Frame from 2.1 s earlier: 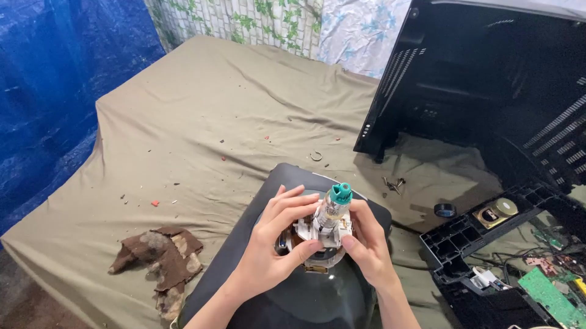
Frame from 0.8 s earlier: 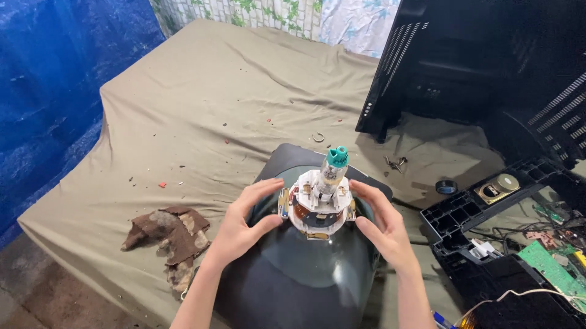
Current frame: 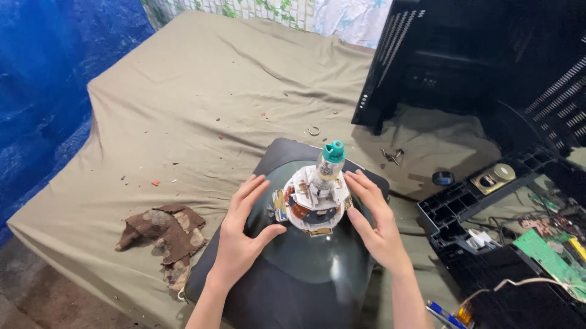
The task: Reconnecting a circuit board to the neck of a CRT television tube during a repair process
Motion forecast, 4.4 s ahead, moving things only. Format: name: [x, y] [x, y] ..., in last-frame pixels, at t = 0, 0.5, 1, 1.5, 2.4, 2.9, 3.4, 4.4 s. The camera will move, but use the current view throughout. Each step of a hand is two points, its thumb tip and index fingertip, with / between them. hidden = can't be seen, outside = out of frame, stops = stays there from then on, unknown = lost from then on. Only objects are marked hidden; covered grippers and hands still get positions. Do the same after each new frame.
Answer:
black TV front frame with base: [504, 242] [504, 242] [504, 242] [504, 242] [504, 242] [504, 242] [504, 242] [566, 278]
small flat metal blade: hidden [443, 322] [443, 322] [410, 315] [400, 298] stops
left hand: [287, 228]/[268, 184] [326, 290]/[336, 289] [320, 285]/[328, 279] [324, 287]/[332, 281] [327, 287]/[337, 282] [330, 293]/[338, 289] [436, 319]/[454, 274] outside/[439, 324]
right hand: [349, 213]/[344, 179] [366, 270]/[368, 242] outside/[455, 324] outside/[413, 324] outside outside unknown

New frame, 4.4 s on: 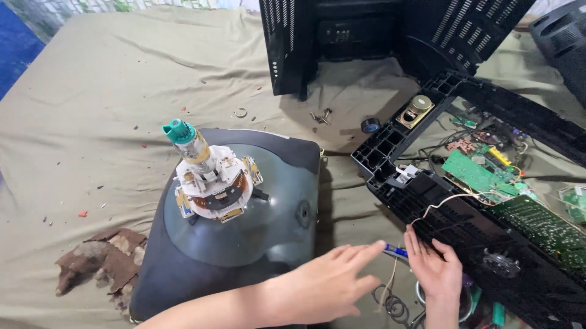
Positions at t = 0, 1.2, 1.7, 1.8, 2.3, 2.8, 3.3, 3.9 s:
black TV front frame with base: [481, 201] outside outside outside outside outside outside outside
left hand: [354, 312]/[373, 279] [340, 277]/[350, 256] [340, 274]/[350, 253] [339, 273]/[350, 252] [343, 269]/[352, 249] outside outside outside
right hand: [435, 246]/[421, 232] [568, 226]/[557, 213] outside outside outside outside outside [522, 201]/[526, 196]

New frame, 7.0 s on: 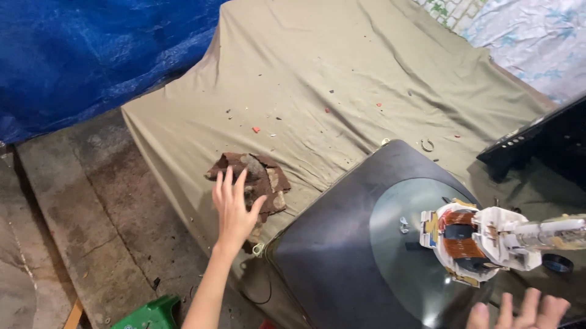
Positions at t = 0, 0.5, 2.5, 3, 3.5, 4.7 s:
CRT picture tube: [394, 242] [394, 242] [358, 249] [375, 260] [397, 242] [353, 224]
brown rag: [252, 185] [191, 164] [215, 140] stops
left hand: [266, 197]/[245, 171] [191, 178]/[198, 162] [261, 245]/[255, 223] [564, 311]/[565, 207] [500, 242]/[516, 216] [539, 250]/[549, 202]
right hand: [482, 309]/[552, 303] [503, 320]/[558, 310] unknown

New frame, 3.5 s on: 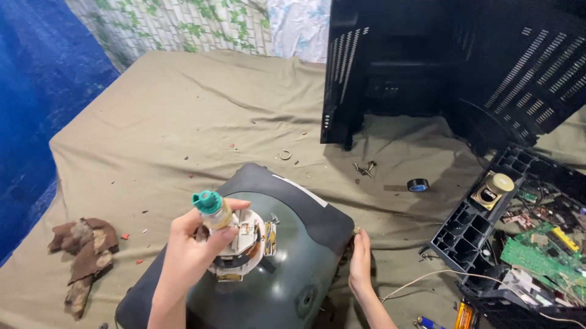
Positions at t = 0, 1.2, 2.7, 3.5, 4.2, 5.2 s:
CRT picture tube: [252, 260] [225, 260] [214, 245] [231, 241] stops
blue pen-shaped tool: [428, 324] [428, 324] [428, 324] [428, 324] [362, 295] [369, 311]
purple-handled screwdriver: hidden outside outside outside [351, 285] [345, 323]
left hand: [235, 235]/[242, 208] [212, 239]/[171, 208] outside outside outside outside
right hand: [361, 237]/[361, 230] [330, 214]/[332, 198] [309, 256]/[322, 229] outside [360, 328]/[374, 309] outside

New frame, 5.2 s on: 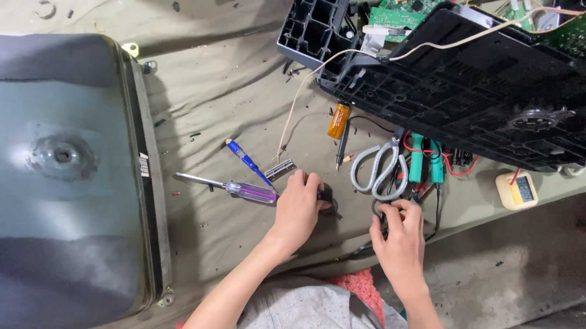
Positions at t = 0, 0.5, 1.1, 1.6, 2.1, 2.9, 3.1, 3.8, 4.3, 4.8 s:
bunch of black magnet rings: [327, 198] [316, 203] [318, 215] hidden hidden hidden hidden hidden hidden hidden
black tabbed magnet ring: [381, 208] [379, 218] [350, 215] [253, 167] hidden hidden hidden hidden hidden hidden
left hand: [324, 204]/[319, 187] [320, 206]/[313, 202] [328, 232]/[306, 203] unknown
right hand: [376, 221]/[379, 207] [370, 217]/[375, 211] [361, 220]/[363, 217] [276, 156]/[267, 151] unknown

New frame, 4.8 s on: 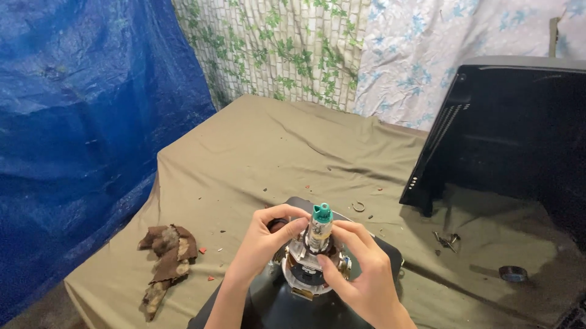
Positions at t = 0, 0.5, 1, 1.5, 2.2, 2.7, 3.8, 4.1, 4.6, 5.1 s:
bunch of black magnet rings: [277, 225] [280, 224] [285, 221] [283, 221] [270, 225] [267, 229] [276, 240] [270, 250] [264, 254] [272, 240]
black magnet ring: hidden hidden hidden hidden hidden hidden [281, 237] [296, 254] [352, 269] [321, 220]
left hand: [304, 226]/[309, 222] [303, 222]/[309, 221] [302, 223]/[304, 225] [301, 221]/[306, 223] [293, 234]/[285, 236] [289, 240]/[283, 241] [274, 228]/[292, 221] [295, 256]/[304, 234] [294, 239]/[314, 226] [301, 230]/[306, 205]
right hand: [323, 262]/[323, 228] [324, 260]/[323, 234] [320, 260]/[318, 237] [316, 255]/[319, 235] [322, 253]/[322, 226] [339, 253]/[329, 221] [336, 270]/[347, 242] [316, 289]/[333, 267] [349, 274]/[358, 269] [348, 229]/[341, 221]

